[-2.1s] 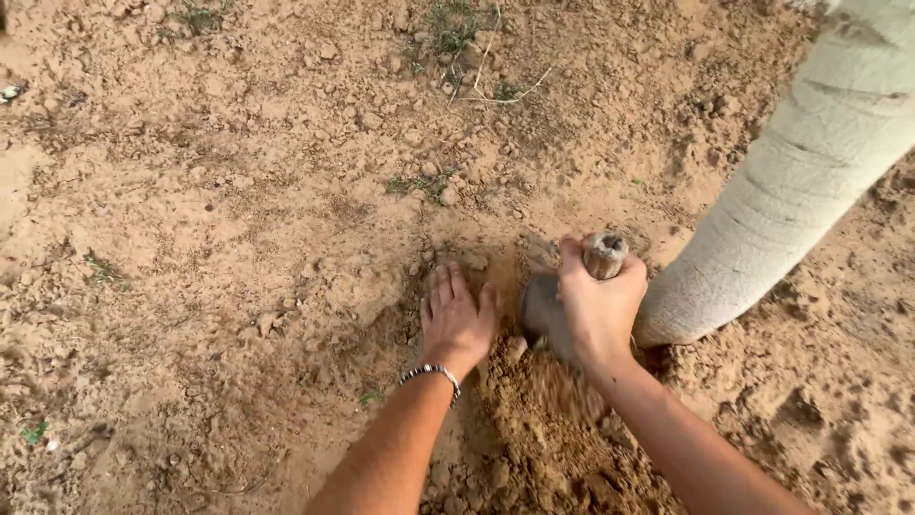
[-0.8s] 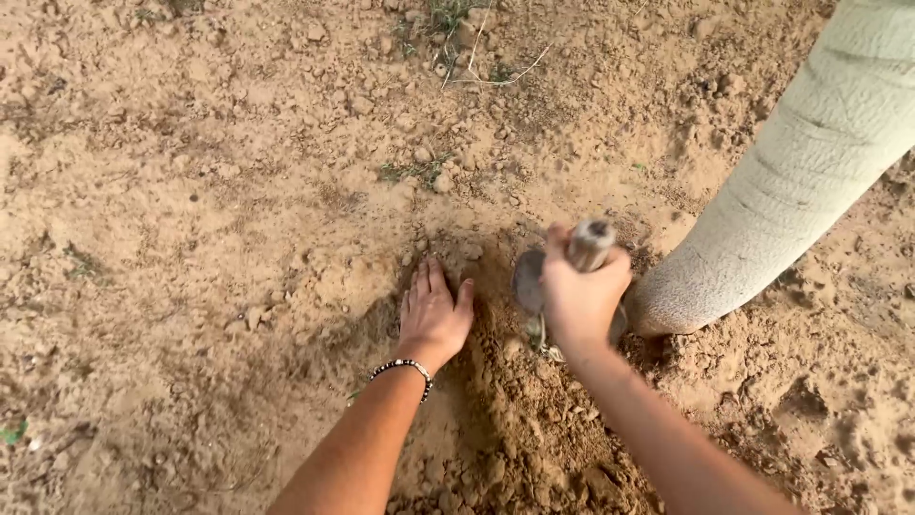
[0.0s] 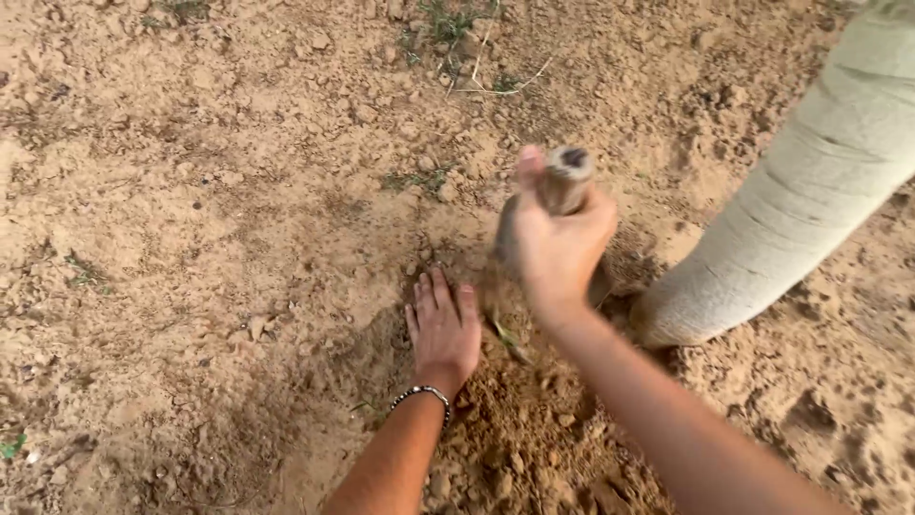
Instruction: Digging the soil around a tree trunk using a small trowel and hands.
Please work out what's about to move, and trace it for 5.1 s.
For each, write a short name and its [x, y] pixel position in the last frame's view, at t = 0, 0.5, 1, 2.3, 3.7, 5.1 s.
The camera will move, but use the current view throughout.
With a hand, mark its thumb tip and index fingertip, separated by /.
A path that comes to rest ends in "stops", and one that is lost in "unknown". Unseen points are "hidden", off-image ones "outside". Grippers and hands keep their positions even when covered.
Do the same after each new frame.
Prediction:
small trowel with wooden handle: [550, 217] [571, 304] [569, 331] [596, 339] [761, 401] [802, 411]
left hand: [461, 285]/[433, 269] [475, 302]/[439, 272] [475, 316]/[435, 293] [503, 353]/[492, 330] [661, 395]/[625, 367] [683, 399]/[670, 378]
right hand: [529, 155]/[539, 213] [539, 270]/[568, 283] [532, 276]/[534, 303] [595, 311]/[604, 334] [801, 350]/[788, 351] [788, 367]/[801, 397]

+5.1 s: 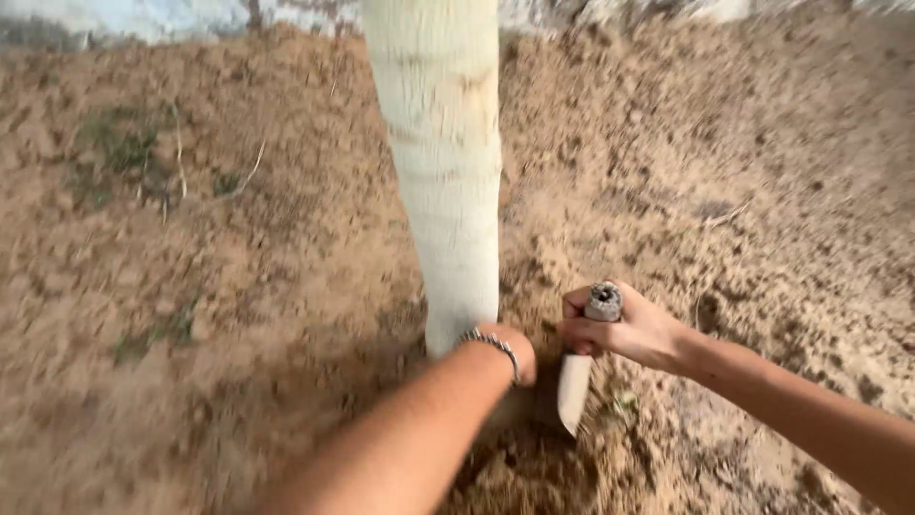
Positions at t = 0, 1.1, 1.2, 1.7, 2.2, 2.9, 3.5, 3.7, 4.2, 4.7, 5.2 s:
small trowel with wooden handle: [582, 358] [579, 285] [558, 283] [581, 324] [528, 290] [591, 304] [549, 302] [599, 330] [562, 329] [552, 350] [531, 412]
left hand: [522, 378]/[509, 364] [523, 360]/[520, 353] [533, 349]/[533, 340] [517, 338]/[501, 293] [535, 342]/[500, 284] [522, 339]/[501, 299] [524, 350]/[498, 304] [515, 362]/[495, 309] [527, 354]/[500, 315] [498, 375]/[481, 322] [469, 381]/[455, 350]
right hand: [560, 330]/[578, 346] [594, 247]/[596, 256] [575, 247]/[577, 252] [586, 299]/[603, 310] [527, 272]/[530, 279] [592, 276]/[601, 287] [560, 281]/[557, 272] [605, 300]/[609, 298] [586, 284]/[598, 285] [569, 317]/[573, 322] [529, 383]/[546, 400]

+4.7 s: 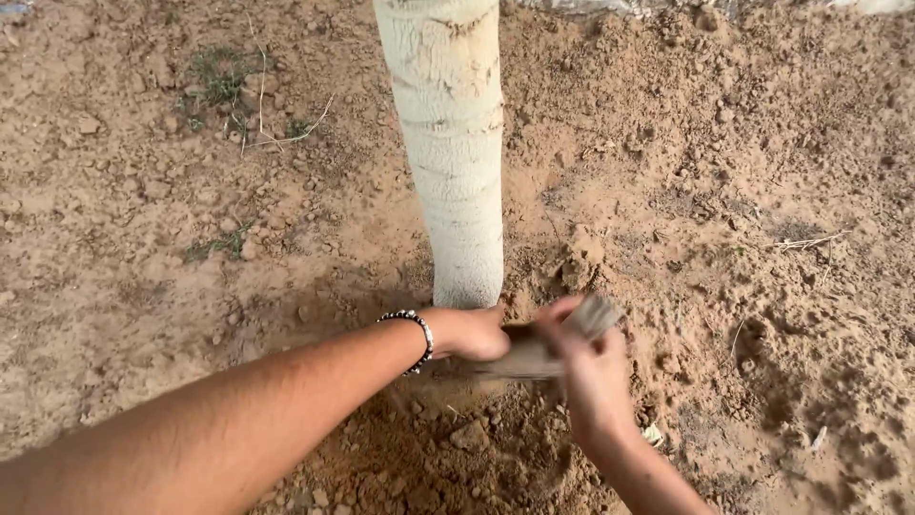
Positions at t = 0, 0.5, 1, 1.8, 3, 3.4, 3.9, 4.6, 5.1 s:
small trowel with wooden handle: [543, 346] [508, 401] [569, 366] [579, 244] [589, 285] [625, 280] [580, 292] [623, 340] [627, 362]
left hand: [489, 361]/[491, 309] [462, 361]/[460, 331] [454, 348]/[458, 324] [554, 232]/[541, 233] [514, 343]/[503, 338] [511, 350]/[506, 329] [517, 357]/[509, 346] [512, 374]/[502, 360] [492, 372]/[488, 372]
right hand: [568, 317]/[572, 323] [513, 373]/[525, 394] [584, 337]/[584, 354] [560, 199]/[563, 223] [577, 235]/[579, 262] [626, 200]/[625, 234] [578, 233]/[581, 269] [666, 274]/[685, 292] [689, 326]/[679, 335]

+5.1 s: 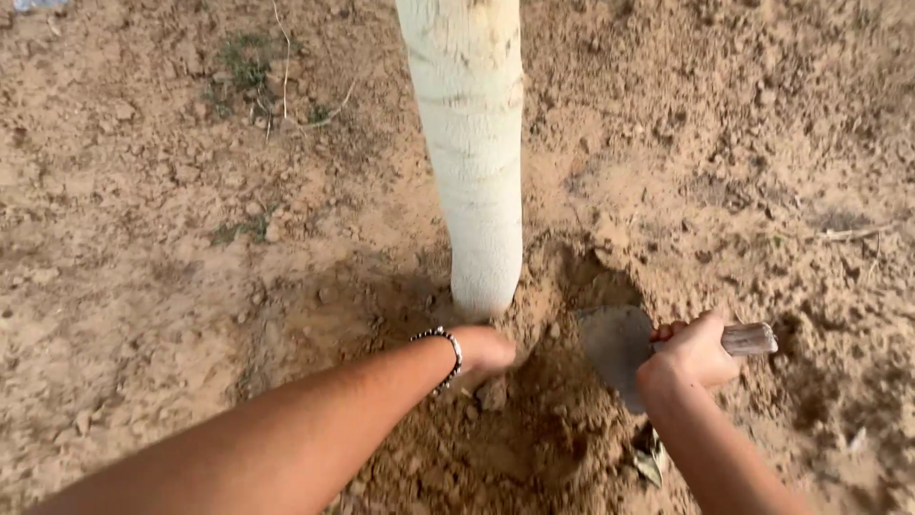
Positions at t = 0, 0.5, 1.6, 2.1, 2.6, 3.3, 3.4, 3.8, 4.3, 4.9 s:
small trowel with wooden handle: [646, 348] [649, 376] [617, 331] [613, 363] [553, 375] [628, 398] [631, 400] [514, 356] [561, 368] [470, 382]
left hand: [507, 355]/[503, 354] [537, 347]/[494, 360] [519, 339]/[511, 355] [505, 343]/[494, 347] [484, 346]/[477, 341] [521, 443]/[540, 417] [513, 434]/[529, 414] [427, 326]/[435, 315] [433, 366]/[435, 359] [435, 353]/[439, 336]
right hand: [714, 312]/[704, 321] [719, 363]/[705, 364] [616, 267]/[625, 286] [621, 319]/[633, 345] [572, 355]/[571, 373] [662, 385]/[669, 416] [667, 387]/[674, 416] [537, 321]/[535, 341] [584, 346]/[583, 367] [496, 367]/[496, 381]

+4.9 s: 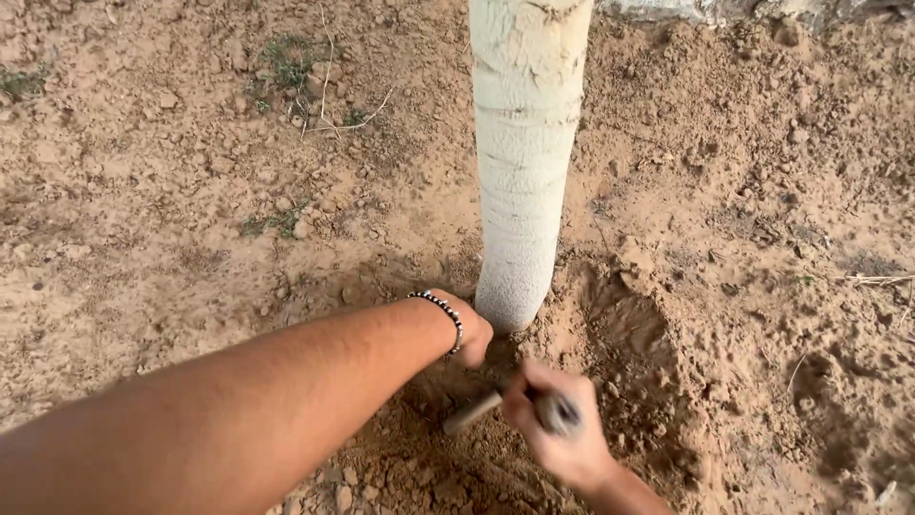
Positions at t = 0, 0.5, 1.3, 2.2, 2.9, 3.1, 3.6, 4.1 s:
small trowel with wooden handle: [503, 399] [524, 400] [491, 377] [386, 334] [461, 379] [460, 377] [528, 367] [511, 394]
left hand: [465, 366]/[468, 350] [419, 344]/[426, 339] [388, 312]/[358, 290] [377, 269]/[359, 298] [408, 290]/[391, 308] [410, 290]/[400, 323] [447, 311]/[425, 317] [465, 326]/[442, 326]
right hand: [530, 387]/[529, 401] [534, 347]/[528, 359] [477, 318]/[484, 346] [390, 300]/[401, 320] [459, 335]/[466, 351] [490, 366]/[487, 382] [556, 327]/[559, 348] [543, 331]/[540, 359]

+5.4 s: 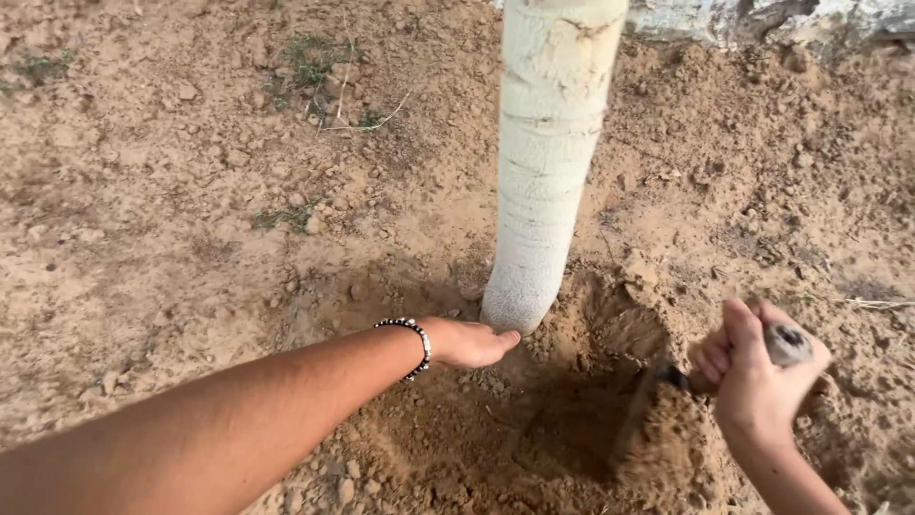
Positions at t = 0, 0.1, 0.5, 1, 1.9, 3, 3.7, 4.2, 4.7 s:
small trowel with wooden handle: [672, 381] [649, 352] [661, 393] [740, 419] [664, 315] [674, 299] [659, 309] [704, 308] [661, 293]
left hand: [514, 336]/[491, 331] [520, 335]/[496, 329] [534, 339]/[507, 331] [567, 333]/[542, 329] [645, 258]/[618, 266] [623, 212]/[587, 234] [626, 193]/[576, 214] [650, 239]/[626, 261] [625, 257]/[603, 276]
right hand: [721, 301]/[723, 334] [696, 277]/[700, 312] [727, 344]/[723, 381] [842, 358]/[814, 390] [676, 242]/[684, 255] [705, 258]/[710, 286] [684, 281]/[690, 303] [752, 268]/[764, 295] [687, 258]/[689, 270]

